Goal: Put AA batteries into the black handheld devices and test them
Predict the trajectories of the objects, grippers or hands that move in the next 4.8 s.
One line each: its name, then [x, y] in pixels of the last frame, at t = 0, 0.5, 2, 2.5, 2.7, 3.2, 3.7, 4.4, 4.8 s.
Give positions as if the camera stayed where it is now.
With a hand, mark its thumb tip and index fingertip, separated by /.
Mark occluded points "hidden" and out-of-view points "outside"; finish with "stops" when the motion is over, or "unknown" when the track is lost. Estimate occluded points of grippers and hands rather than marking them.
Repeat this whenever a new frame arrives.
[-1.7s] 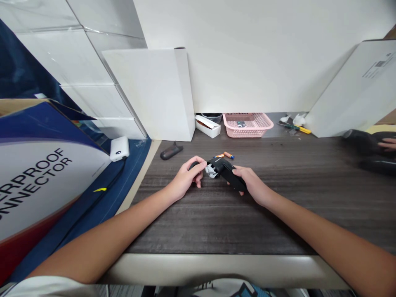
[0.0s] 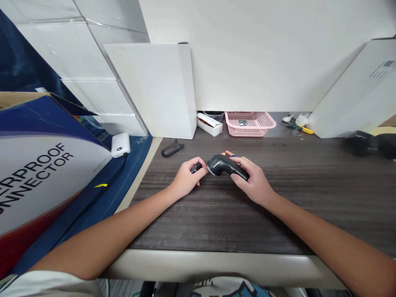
black handheld lint remover: [226, 165] [227, 166] [237, 164] [221, 162] [220, 164] [218, 168] [217, 166] [220, 166] [230, 167]
round black mesh cap: [196, 167] [195, 166] [202, 167] [203, 164] [203, 164] [199, 166] [198, 165] [202, 160] [215, 156]
left hand: [210, 168]/[205, 171] [209, 167]/[204, 170] [203, 166]/[208, 161] [202, 154]/[209, 164] [203, 154]/[209, 172] [199, 153]/[202, 174] [199, 152]/[208, 169] [206, 165]/[205, 153] [213, 179]/[220, 169]
right hand: [233, 174]/[227, 162] [233, 176]/[228, 162] [241, 162]/[234, 168] [227, 175]/[224, 158] [225, 179]/[222, 159] [223, 181]/[220, 159] [223, 181]/[220, 158] [223, 179]/[218, 165] [234, 162]/[226, 171]

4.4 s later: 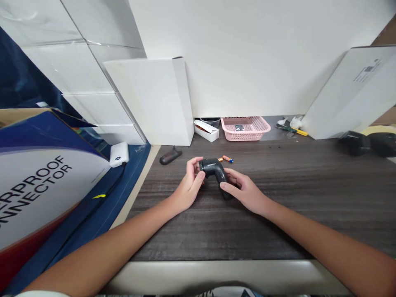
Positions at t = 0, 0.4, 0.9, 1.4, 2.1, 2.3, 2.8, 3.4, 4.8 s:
black handheld lint remover: [218, 172] [228, 172] [220, 171] [224, 173] [222, 169] [222, 169] [221, 168] [218, 168] [201, 161]
round black mesh cap: [200, 166] [212, 162] [202, 172] [206, 165] [204, 165] [204, 164] [202, 164] [200, 169] hidden
left hand: [204, 171]/[203, 159] [212, 185]/[218, 174] [199, 163]/[209, 183] [213, 176]/[203, 160] [205, 165]/[206, 172] [206, 167]/[207, 165] [206, 170]/[204, 163] [210, 178]/[204, 162] [204, 171]/[195, 161]
right hand: [221, 184]/[216, 170] [231, 167]/[224, 176] [223, 183]/[222, 164] [227, 172]/[221, 178] [223, 177]/[220, 169] [223, 177]/[221, 166] [225, 177]/[218, 164] [225, 181]/[221, 163] [232, 168]/[226, 161]

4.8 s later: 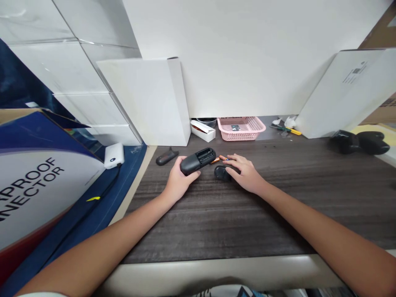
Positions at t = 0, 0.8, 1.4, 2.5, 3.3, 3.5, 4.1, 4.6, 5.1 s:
black handheld lint remover: [197, 162] [206, 173] [209, 177] [205, 168] [213, 184] [213, 184] [212, 184] [212, 182] [233, 177]
orange AA battery: [224, 158] [217, 173] [219, 179] [215, 167] [223, 184] [225, 188] [226, 188] [225, 186] hidden
orange AA battery: [215, 160] [215, 160] [215, 160] [235, 156] [227, 175] [224, 182] [227, 184] [225, 182] hidden
left hand: [200, 172]/[191, 162] [206, 183]/[201, 171] [205, 187]/[203, 173] [208, 178]/[200, 170] [208, 194]/[207, 178] [208, 194]/[208, 179] [209, 194]/[210, 177] [210, 192]/[209, 175] [202, 171]/[206, 180]
right hand: [227, 168]/[222, 162] [225, 174]/[221, 175] [221, 175]/[220, 172] [238, 159]/[231, 156] [217, 183]/[219, 184] [219, 182]/[222, 184] [214, 196]/[210, 174] [214, 192]/[210, 171] [234, 157]/[223, 178]

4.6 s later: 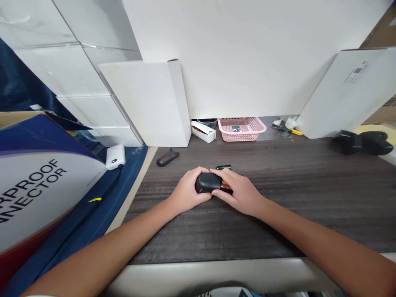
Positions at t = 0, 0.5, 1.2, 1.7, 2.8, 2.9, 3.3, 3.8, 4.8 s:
black handheld lint remover: [212, 183] [233, 177] [229, 182] [230, 182] [215, 187] [220, 190] [228, 187] [229, 188] [213, 180]
round black mesh cap: hidden [221, 164] [212, 176] [212, 175] [197, 187] [203, 192] [206, 199] [209, 201] [193, 172]
left hand: [211, 193]/[210, 176] [202, 172]/[206, 181] [208, 182]/[202, 193] [204, 181]/[200, 195] [217, 204]/[210, 173] [219, 211]/[212, 175] [220, 212]/[213, 186] [222, 217]/[215, 189] [205, 180]/[202, 162]
right hand: [214, 193]/[210, 172] [234, 158]/[223, 179] [227, 165]/[220, 193] [228, 164]/[221, 192] [213, 204]/[209, 179] [214, 204]/[209, 179] [234, 181]/[224, 177] [231, 185]/[227, 171] [221, 186]/[221, 200]

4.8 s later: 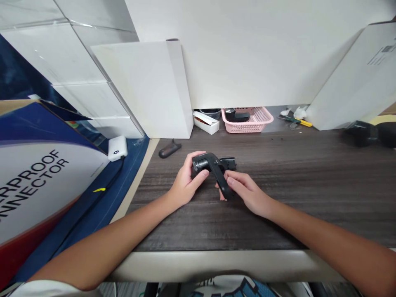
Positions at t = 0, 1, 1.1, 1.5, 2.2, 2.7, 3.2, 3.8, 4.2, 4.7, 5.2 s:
black handheld lint remover: [217, 172] [219, 167] [220, 170] [220, 177] [215, 179] [210, 177] [209, 176] [221, 184] [223, 197] [225, 197] [224, 191]
round black mesh cap: [196, 164] [203, 180] [204, 182] [203, 191] [200, 161] [198, 159] [197, 159] [208, 166] [217, 172] [220, 174] [191, 156]
left hand: [207, 172]/[204, 154] [210, 171]/[207, 178] [210, 170]/[206, 185] [210, 174]/[207, 192] [201, 164]/[201, 170] [199, 160]/[198, 170] [199, 160]/[198, 170] [204, 165]/[215, 180] [212, 169]/[226, 186] [216, 170]/[229, 191] [198, 188]/[205, 158]
right hand: [225, 178]/[225, 192] [227, 177]/[230, 177] [226, 178]/[231, 162] [224, 187]/[229, 161] [227, 188]/[225, 172] [229, 185]/[226, 176] [231, 183]/[226, 177] [226, 195]/[227, 179] [214, 210]/[215, 197] [215, 210]/[216, 197] [256, 205]/[260, 187]

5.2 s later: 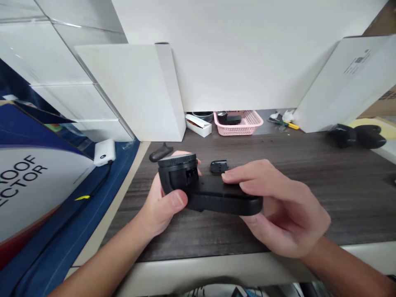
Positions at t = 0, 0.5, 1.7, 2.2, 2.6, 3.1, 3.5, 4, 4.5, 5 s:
black handheld lint remover: [210, 196] [202, 195] [201, 196] [202, 197] [201, 195] [202, 193] [205, 172] [204, 171] [200, 167] [200, 169]
round black mesh cap: [178, 161] [173, 168] [174, 168] [174, 169] [175, 168] [175, 167] hidden hidden hidden hidden
orange AA battery: hidden hidden hidden hidden hidden hidden [220, 179] [215, 177] [215, 174] [231, 175]
orange AA battery: hidden hidden hidden hidden hidden hidden [221, 172] [217, 171] [211, 165] [219, 171]
left hand: [183, 194]/[194, 162] [181, 195]/[187, 172] [182, 194]/[190, 174] [184, 194]/[188, 174] [186, 192]/[189, 175] [184, 187]/[190, 174] [191, 168]/[196, 176] [194, 162]/[196, 169] [192, 159]/[194, 165] [206, 178]/[190, 169]
right hand: [242, 210]/[243, 193] [237, 208]/[235, 189] [234, 214]/[233, 187] [235, 213]/[230, 189] [236, 212]/[229, 186] [233, 208]/[229, 188] [231, 168]/[228, 166] [222, 179]/[217, 165] [220, 169]/[218, 160] [219, 177]/[219, 167]

